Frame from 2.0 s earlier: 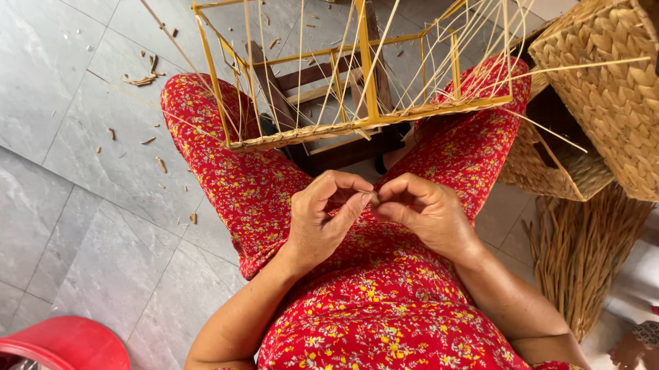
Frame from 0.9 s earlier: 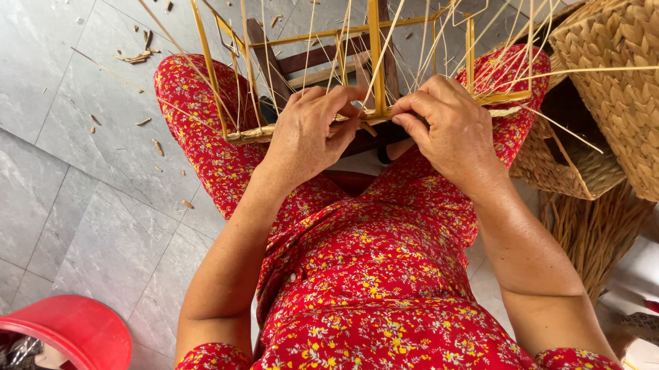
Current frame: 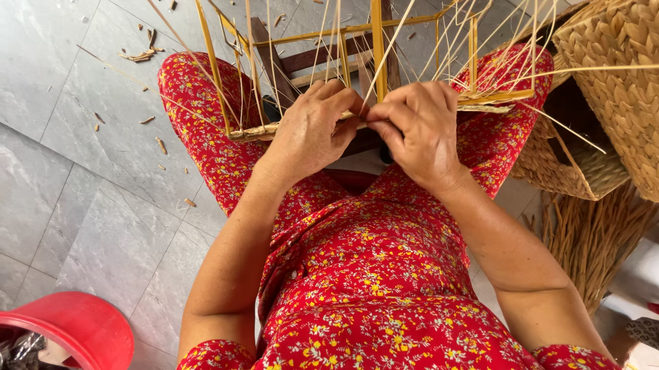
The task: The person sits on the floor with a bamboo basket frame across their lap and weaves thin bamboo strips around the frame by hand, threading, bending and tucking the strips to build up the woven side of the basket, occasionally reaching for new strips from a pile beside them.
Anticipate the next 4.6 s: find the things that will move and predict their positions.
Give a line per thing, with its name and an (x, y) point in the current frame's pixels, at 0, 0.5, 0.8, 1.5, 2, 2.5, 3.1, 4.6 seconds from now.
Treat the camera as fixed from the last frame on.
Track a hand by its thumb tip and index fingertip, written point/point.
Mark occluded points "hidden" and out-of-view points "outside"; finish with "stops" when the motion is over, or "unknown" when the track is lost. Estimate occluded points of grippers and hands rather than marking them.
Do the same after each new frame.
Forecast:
flat dried weaving strand: (422, 113) (418, 119) (400, 83) (402, 15) (395, 12) (401, 39) (388, 36) (362, 62)
left hand: (358, 124)/(356, 113) (362, 113)/(354, 110) (362, 116)/(357, 113) (369, 114)/(358, 115) (363, 114)/(353, 115) (363, 114)/(351, 114) (358, 112)/(345, 111) (356, 115)/(344, 107)
right hand: (371, 124)/(375, 116) (395, 122)/(395, 112) (386, 87)/(389, 77) (414, 30)/(393, 11) outside unknown

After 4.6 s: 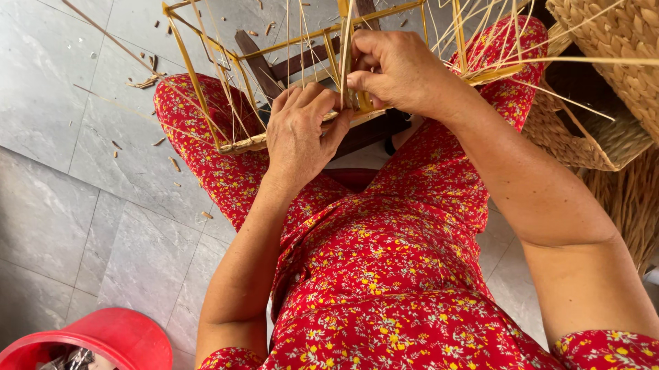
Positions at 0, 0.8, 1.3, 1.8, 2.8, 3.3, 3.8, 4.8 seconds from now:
flat dried weaving strand: (347, 60) (331, 59) (329, 50) (332, 52) (347, 88) (375, 181) (436, 188) hidden
left hand: (348, 113)/(335, 107) (351, 117)/(342, 113) (353, 112)/(344, 111) (352, 106)/(342, 103) (352, 108)/(340, 106) (353, 105)/(342, 105) (350, 123)/(351, 110) (356, 116)/(350, 107)
right hand: (352, 78)/(352, 69) (357, 106)/(339, 84) (383, 108)/(378, 87) (374, 129)/(372, 112) (358, 133)/(362, 136) (366, 157)/(356, 143) (392, 157)/(388, 151) unknown

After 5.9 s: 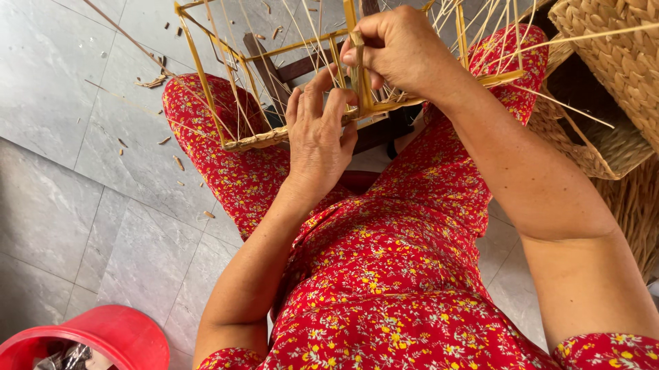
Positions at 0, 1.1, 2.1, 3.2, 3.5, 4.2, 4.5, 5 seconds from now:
flat dried weaving strand: (358, 57) (355, 88) (368, 120) (424, 50) (391, 10) (403, 57) (385, 60) (362, 63)
left hand: (349, 125)/(347, 99) (356, 108)/(350, 101) (358, 108)/(348, 101) (350, 115)/(354, 103) (354, 122)/(356, 110) (360, 118)/(357, 102) (358, 119)/(353, 109) (356, 119)/(346, 99)
right hand: (343, 55)/(344, 59) (371, 129)/(369, 120) (382, 142)/(364, 135) (401, 60)/(389, 58) (385, 19)/outside (390, 50)/(378, 44) (360, 59)/(361, 53) (342, 64)/(344, 61)

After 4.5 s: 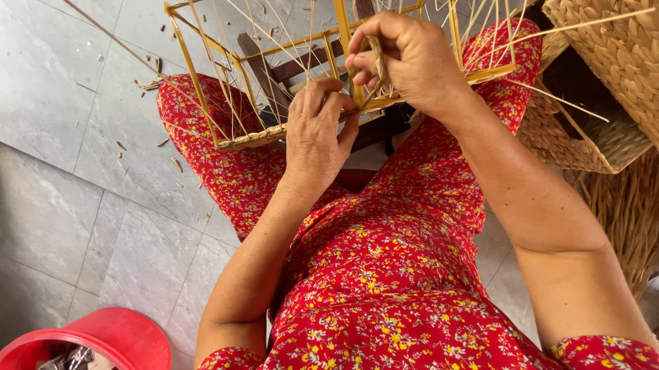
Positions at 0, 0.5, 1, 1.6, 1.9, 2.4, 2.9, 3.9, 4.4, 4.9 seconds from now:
flat dried weaving strand: (378, 57) (355, 61) (345, 77) (392, 152) (378, 157) (430, 120) (372, 24) (377, 58) (373, 60) (374, 74)
left hand: (353, 117)/(348, 106) (351, 117)/(340, 96) (357, 115)/(346, 100) (352, 106)/(344, 104) (352, 105)/(343, 104) (346, 118)/(351, 105) (361, 100)/(353, 97) (362, 112)/(358, 89) (361, 110)/(353, 93) (361, 102)/(360, 102)
right hand: (354, 57)/(354, 50) (336, 62)/(338, 59) (352, 81)/(339, 61) (424, 168)/(422, 174) (401, 138)/(394, 126) (430, 106)/(423, 123) (378, 72)/(358, 57) (373, 41)/(368, 42) (371, 52)/(366, 54) (397, 100)/(399, 97)

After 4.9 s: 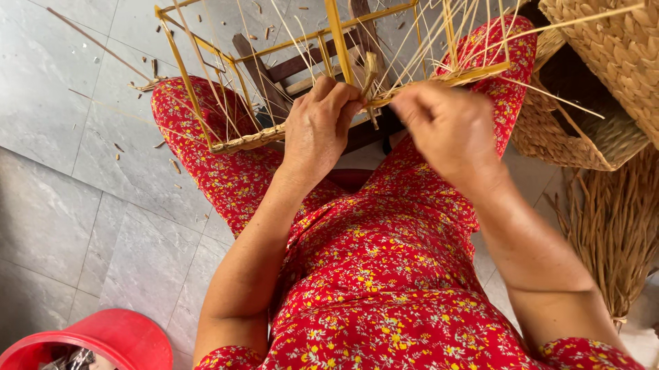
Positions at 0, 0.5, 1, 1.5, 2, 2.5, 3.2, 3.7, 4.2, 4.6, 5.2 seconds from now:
flat dried weaving strand: (370, 74) (372, 164) (404, 168) (369, 30) (361, 45) (357, 65) (363, 68) (367, 68) (367, 72) (372, 68) (371, 65)
left hand: (357, 103)/(356, 102) (359, 103)/(354, 96) (357, 114)/(360, 102) (364, 97)/(355, 92) (364, 96)/(354, 92) (366, 95)/(354, 95) (362, 113)/(355, 95) (358, 112)/(345, 95) (358, 114)/(350, 98) (359, 112)/(349, 92) (358, 113)/(346, 95)
right hand: (393, 100)/(395, 97) (406, 182)/(399, 178) (381, 144)/(379, 161) (408, 88)/(400, 65) (374, 61)/(357, 52) (361, 73)/(340, 56) (361, 52)/(358, 52) (372, 52)/(369, 45) (368, 63)/(367, 55) (375, 56)/(367, 54) (373, 59)/(363, 55)

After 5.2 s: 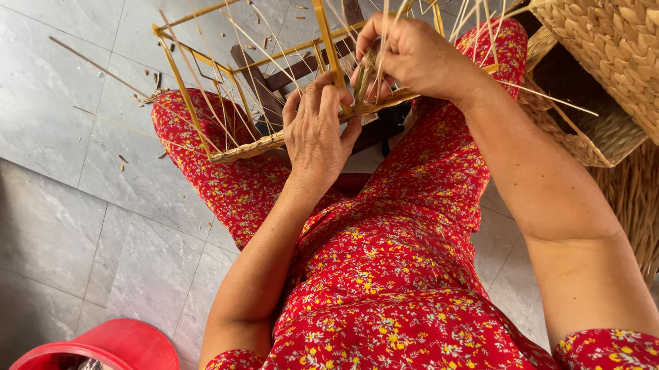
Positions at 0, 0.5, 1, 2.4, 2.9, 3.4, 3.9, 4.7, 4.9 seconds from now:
yellow basket frame with thin upright strips: (332, 57) (333, 57) (333, 56) (334, 56) (335, 56) (333, 49) (318, 63) stops
flat dried weaving strand: (366, 70) (365, 68) (368, 78) (367, 82) (417, 153) (371, 133) (330, 98) (357, 73) (358, 86)
left hand: (355, 118)/(342, 100) (354, 118)/(343, 102) (356, 118)/(350, 99) (357, 106)/(351, 101) (356, 113)/(362, 101) (359, 115)/(365, 103) (348, 126)/(347, 121) (355, 117)/(349, 107) (357, 127)/(342, 119)
right hand: (368, 64)/(358, 60) (361, 50)/(359, 49) (371, 90)/(353, 79) (377, 124)/(373, 124) (456, 182)/(453, 196) (397, 107)/(392, 82) (388, 122)/(383, 111) (358, 62)/(344, 52) (364, 81)/(353, 74)

